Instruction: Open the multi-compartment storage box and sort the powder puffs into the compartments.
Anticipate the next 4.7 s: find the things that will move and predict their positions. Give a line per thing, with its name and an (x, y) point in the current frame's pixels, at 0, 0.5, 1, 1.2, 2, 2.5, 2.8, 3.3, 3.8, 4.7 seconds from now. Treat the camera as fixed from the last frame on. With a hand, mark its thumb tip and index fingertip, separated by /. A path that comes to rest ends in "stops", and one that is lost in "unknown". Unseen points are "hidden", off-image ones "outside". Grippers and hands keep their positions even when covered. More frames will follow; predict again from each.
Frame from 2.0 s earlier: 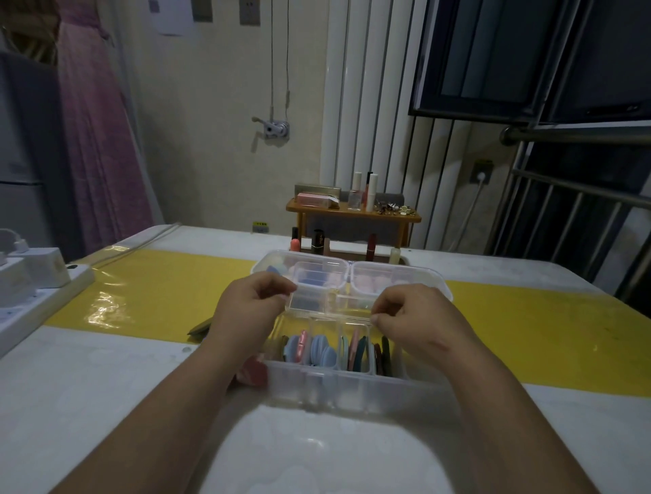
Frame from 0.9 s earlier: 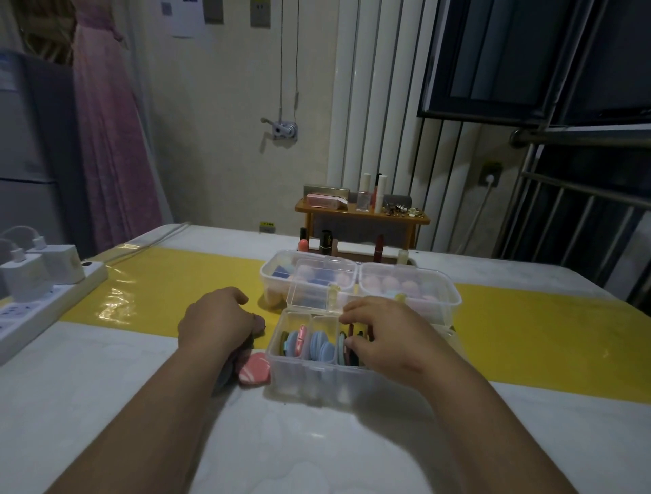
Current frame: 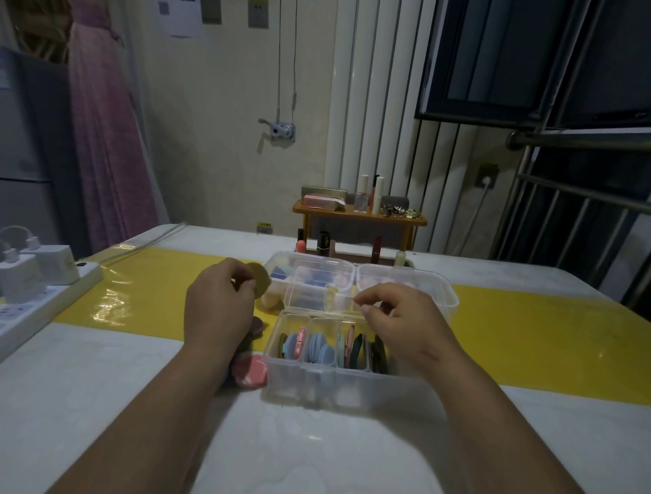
mustard-yellow powder puff: (255, 279) (306, 277) (328, 296) (336, 301) (390, 311) (414, 342) (407, 357) stops
left hand: (244, 278)/(252, 276) (289, 282)/(298, 272) (310, 300)/(319, 288) (314, 306)/(325, 296) (303, 298)/(309, 294) (289, 292)/(296, 291) (289, 293)/(295, 291) (290, 292)/(295, 291) (262, 293)/(274, 287) (254, 312)/(245, 319)
right hand: (364, 302)/(350, 296) (362, 299)/(349, 285) (350, 304)/(335, 281) (355, 296)/(341, 285) (396, 295)/(386, 299) (400, 309)/(403, 322) (403, 327)/(398, 333) (398, 331)/(398, 336) (397, 315)/(397, 327) (375, 311)/(370, 318)

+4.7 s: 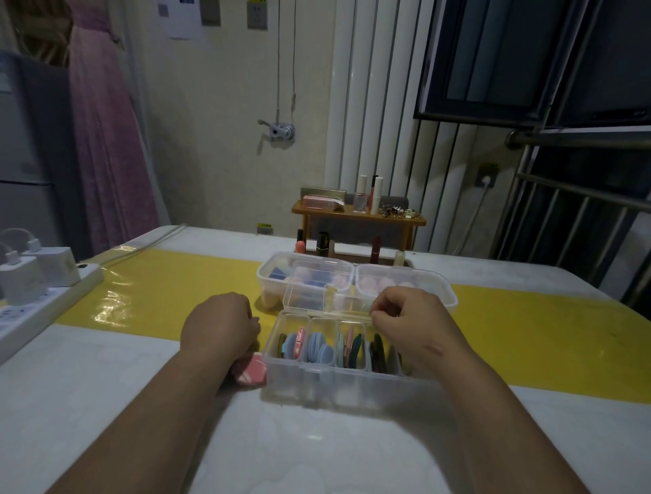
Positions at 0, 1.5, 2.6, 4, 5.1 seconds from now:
mauve-brown powder puff: (254, 328) (327, 298) (415, 332) (407, 360) (410, 360)
left hand: (254, 313)/(244, 319) (305, 298)/(305, 294) (297, 300)/(301, 299) (277, 296)/(281, 294) (226, 314)/(235, 301)
right hand: (374, 311)/(368, 318) (351, 312)/(338, 287) (409, 297)/(413, 321) (396, 335)/(396, 341) (401, 304)/(397, 315)

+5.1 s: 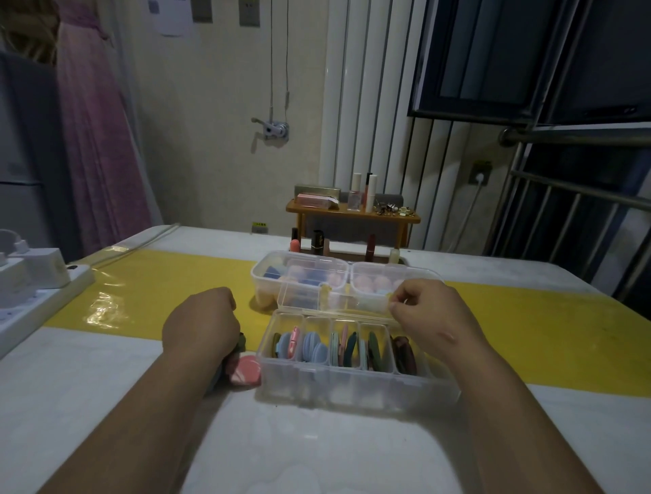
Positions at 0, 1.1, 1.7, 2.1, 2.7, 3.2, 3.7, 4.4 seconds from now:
purple powder puff: hidden (307, 285) (333, 295) (395, 311) (419, 329) (413, 358) stops
left hand: (220, 314)/(228, 301) (278, 286)/(292, 279) (306, 299)/(313, 290) (301, 300)/(308, 297) (304, 307)/(309, 305) (303, 307)/(308, 304) (302, 306)/(307, 304) (287, 309)/(300, 300)
right hand: (395, 302)/(392, 313) (360, 296)/(354, 285) (354, 291)/(343, 285) (406, 286)/(394, 298) (419, 301)/(414, 313) (401, 329)/(402, 329) (408, 339)/(397, 340) (410, 341)/(395, 344)

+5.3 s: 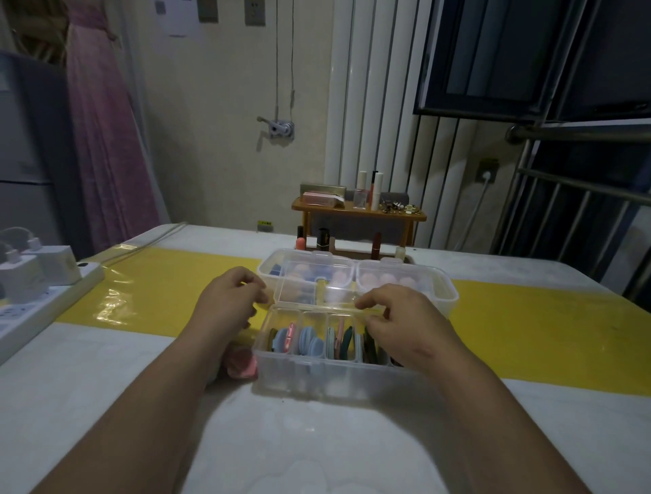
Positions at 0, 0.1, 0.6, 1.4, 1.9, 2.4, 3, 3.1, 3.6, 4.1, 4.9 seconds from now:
green round powder puff: hidden (232, 332) (240, 331) (253, 328) (256, 288) (314, 283) (367, 292) (382, 292) (422, 315) (416, 350) (414, 351)
left hand: (257, 297)/(264, 292) (244, 293)/(256, 284) (262, 332)/(248, 327) (250, 305)/(249, 293) (240, 282)/(251, 277) (296, 285)/(302, 272) (289, 300)/(302, 296) (271, 303)/(287, 297) (273, 307)/(287, 302) (259, 299)/(272, 289) (233, 306)/(254, 299)
right hand: (366, 314)/(351, 301) (366, 312)/(352, 303) (368, 309)/(353, 304) (366, 307)/(354, 303) (369, 301)/(356, 296) (364, 302)/(349, 290) (385, 285)/(374, 282) (396, 285)/(391, 283) (422, 284)/(422, 297) (403, 323)/(407, 327) (401, 319)/(407, 321)

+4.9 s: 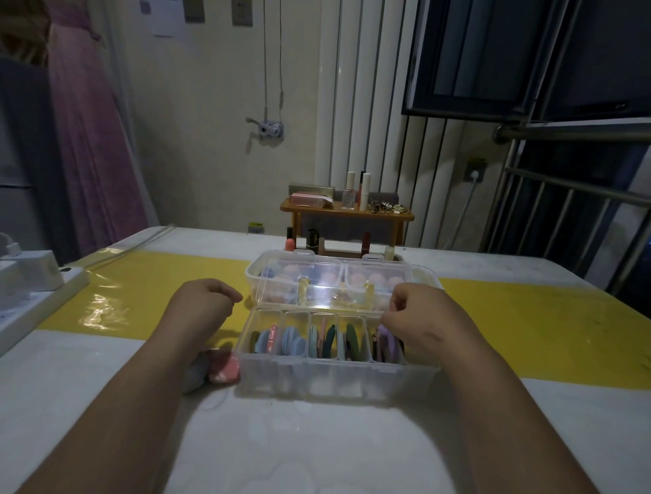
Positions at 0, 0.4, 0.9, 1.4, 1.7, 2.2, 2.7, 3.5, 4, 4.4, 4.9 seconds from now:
pink powder puff with white ribbon: (224, 368) (222, 370) (226, 350) (228, 313) (244, 282) (316, 294) (330, 301) (412, 337) (411, 350) stops
left hand: (220, 309)/(242, 301) (230, 351)/(237, 354) (228, 336)/(242, 334) (213, 309)/(226, 295) (230, 283)/(242, 277) (296, 297)/(306, 288) (308, 319)/(321, 303) (272, 302)/(286, 297) (262, 294)/(275, 290) (248, 298)/(265, 291) (216, 337)/(214, 338)
right hand: (388, 319)/(394, 320) (366, 307)/(362, 310) (365, 304)/(360, 310) (368, 300)/(362, 303) (365, 299)/(358, 303) (350, 303)/(339, 297) (343, 299)/(336, 295) (401, 307)/(400, 317) (395, 324)/(397, 323) (396, 314)/(398, 320) (363, 309)/(353, 311)

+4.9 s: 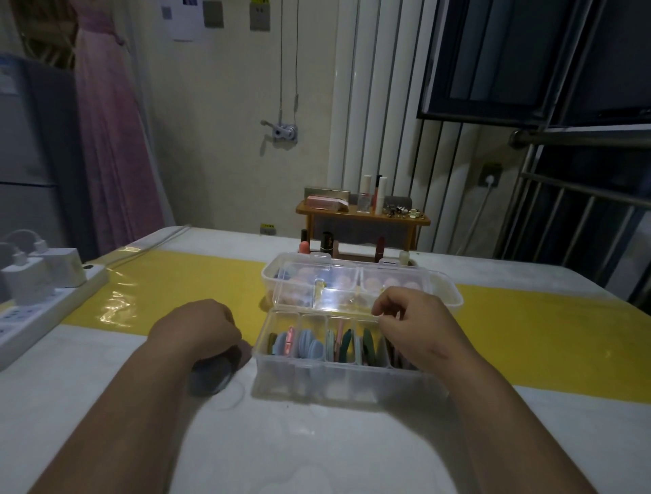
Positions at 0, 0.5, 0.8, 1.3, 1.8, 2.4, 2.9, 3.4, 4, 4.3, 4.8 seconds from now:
mauve rounded-square powder puff: (238, 353) (243, 347) (247, 313) (295, 283) (344, 296) (395, 300) (436, 324) (438, 332) (435, 357) stops
left hand: (233, 337)/(231, 338) (249, 335)/(243, 330) (241, 307)/(239, 303) (282, 286)/(283, 281) (321, 320)/(333, 295) (302, 301)/(308, 297) (287, 293)/(291, 293) (285, 290)/(291, 290) (283, 289)/(288, 288) (272, 290)/(282, 287) (225, 337)/(235, 340)
right hand: (381, 314)/(371, 316) (379, 315)/(369, 316) (380, 314)/(370, 314) (375, 311)/(363, 305) (373, 315)/(352, 285) (407, 301)/(388, 290) (429, 299)/(427, 311) (430, 308)/(425, 320) (417, 330)/(416, 332) (424, 332)/(422, 337) (414, 303)/(407, 310)

